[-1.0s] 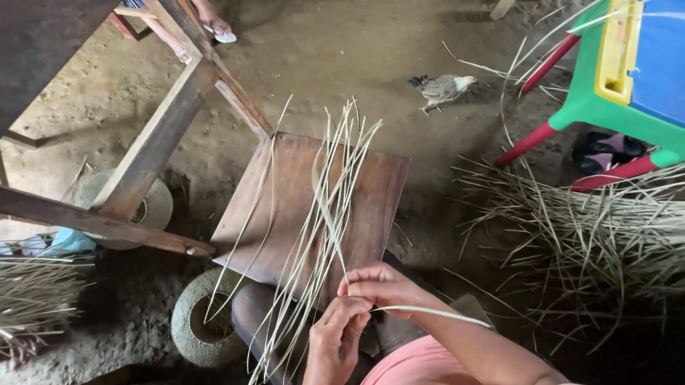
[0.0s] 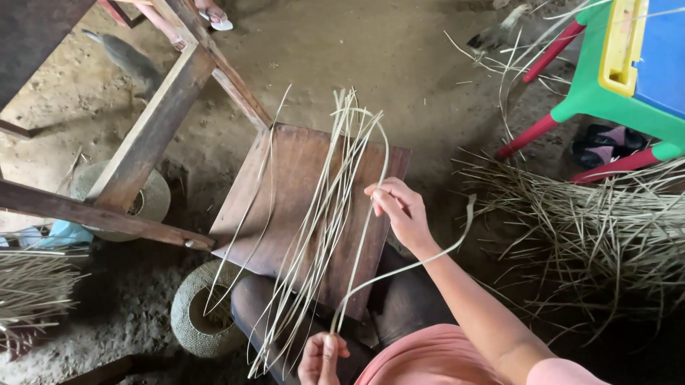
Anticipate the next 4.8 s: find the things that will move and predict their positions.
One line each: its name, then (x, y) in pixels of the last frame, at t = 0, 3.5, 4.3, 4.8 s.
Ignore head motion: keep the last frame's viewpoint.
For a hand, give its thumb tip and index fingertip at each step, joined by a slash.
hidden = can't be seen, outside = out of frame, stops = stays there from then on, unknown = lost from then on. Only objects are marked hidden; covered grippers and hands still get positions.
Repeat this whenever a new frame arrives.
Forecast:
pale straw strand: (362, 244) (335, 244) (324, 236) hidden
left hand: (331, 341)/(336, 340) outside (252, 367)/(247, 378) (100, 337)/(102, 335)
right hand: (378, 192)/(365, 196) (378, 153)/(371, 157) (333, 249)/(331, 243) (338, 264)/(334, 253)

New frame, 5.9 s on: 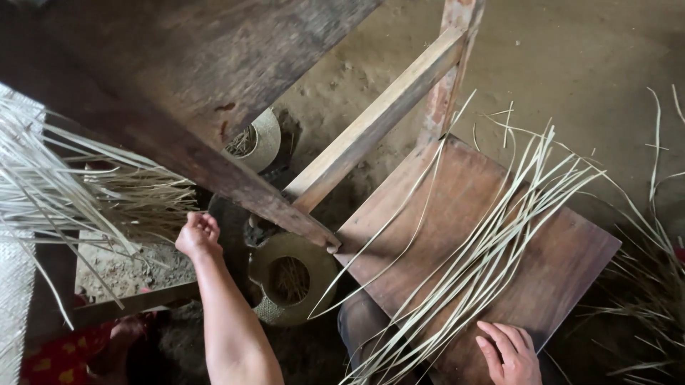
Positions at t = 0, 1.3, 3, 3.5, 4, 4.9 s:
pale straw strand: hidden hidden (548, 307) outside outside outside
pale straw strand: hidden hidden (470, 248) (546, 380) outside outside
pale straw strand: hidden hidden (481, 264) outside outside outside
left hand: (198, 212)/(201, 217) (181, 236)/(185, 233) outside outside outside outside
right hand: (481, 340)/(481, 323) (478, 342)/(477, 325) outside outside (597, 381)/(585, 383) outside

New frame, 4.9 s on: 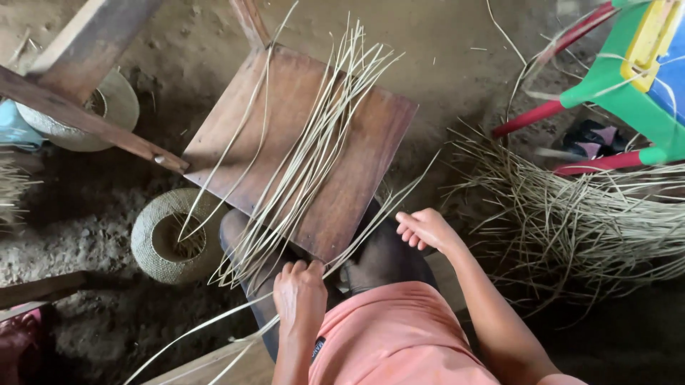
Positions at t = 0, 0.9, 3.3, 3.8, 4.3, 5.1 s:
pale straw strand: (330, 268) (346, 218) (358, 188) (354, 193) (342, 179) (318, 177)
left hand: (306, 283)/(316, 280) (336, 276)/(335, 268) unknown
right hand: (399, 215)/(399, 235) (338, 247)/(334, 260) (370, 141)/(368, 146) (370, 138)/(368, 142) (371, 114)/(367, 121) (345, 212)/(344, 218)

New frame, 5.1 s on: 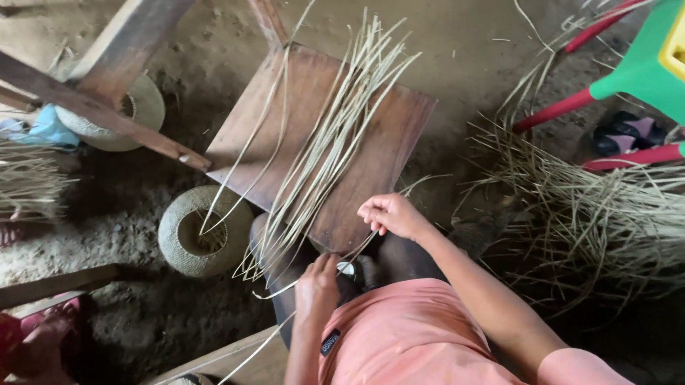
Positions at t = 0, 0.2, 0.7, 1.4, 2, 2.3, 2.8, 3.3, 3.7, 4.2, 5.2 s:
pale straw strand: (340, 263) (351, 261) (355, 260) (361, 234) (366, 250) (389, 208) (347, 243) (332, 214) (331, 203) (335, 190) (336, 194)
left hand: (325, 284)/(336, 258) (335, 267)/(340, 258) (344, 272)/(345, 282) (338, 273)/(345, 264) (376, 283)/(378, 275) (361, 298)/(365, 294) (381, 276)/(378, 278) (371, 278)/(368, 271) (382, 280)/(381, 285) (393, 291)/(394, 288) (372, 291)/(377, 295)
right hand: (361, 212)/(360, 217) (369, 220)/(369, 229) (365, 241)/(365, 249) (357, 237)/(356, 243) (354, 260)/(353, 268) (411, 199)/(400, 217) (366, 229)/(361, 200) (357, 254)/(350, 267) (353, 251)/(351, 265) (354, 246)/(352, 257) (351, 245)/(348, 253)

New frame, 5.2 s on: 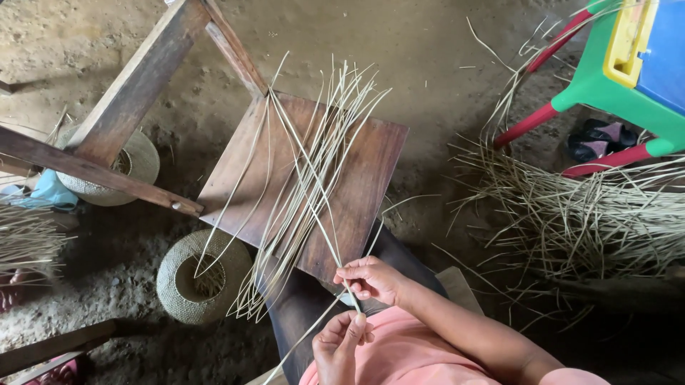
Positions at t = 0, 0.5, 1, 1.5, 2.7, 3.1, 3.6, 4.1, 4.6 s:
pale straw strand: (323, 225) (329, 219) (313, 219) (314, 211) hidden hidden hidden hidden hidden
pale straw strand: (324, 314) (324, 314) (324, 314) (324, 314) (360, 241) (323, 211) (343, 213) (342, 227) (314, 233)
left hand: (360, 315)/(366, 319) (346, 329)/(350, 334) (282, 337)/(277, 336) (237, 327)/(241, 321) (356, 324)/(362, 310) (363, 342)/(368, 320) (348, 316)/(351, 301) (334, 298)/(328, 289) (353, 302)/(353, 298)
right hand: (338, 272)/(336, 281) (331, 256)/(329, 263) (314, 193)/(325, 210) (331, 175)/(329, 182) (356, 251)/(352, 265) (301, 188)/(303, 192) (343, 225)/(353, 243) (342, 265)/(350, 282) (328, 292)/(331, 301)

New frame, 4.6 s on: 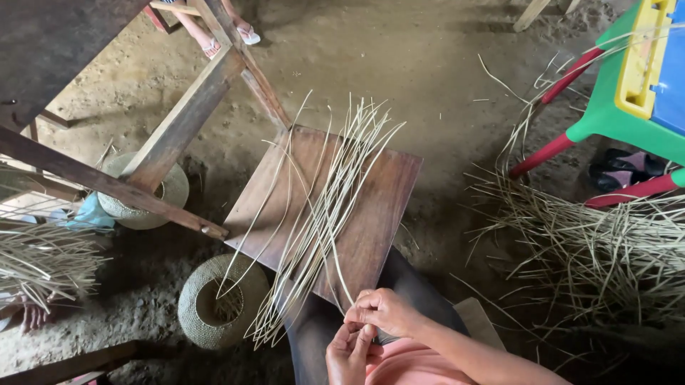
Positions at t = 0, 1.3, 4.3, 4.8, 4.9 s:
pale straw strand: (335, 255) (338, 245) (347, 246) stops
left hand: (370, 326)/(370, 323) (388, 369)/(385, 371) unknown
right hand: (347, 314)/(349, 324) (337, 253)/(338, 263) (338, 220)/(335, 226) stops

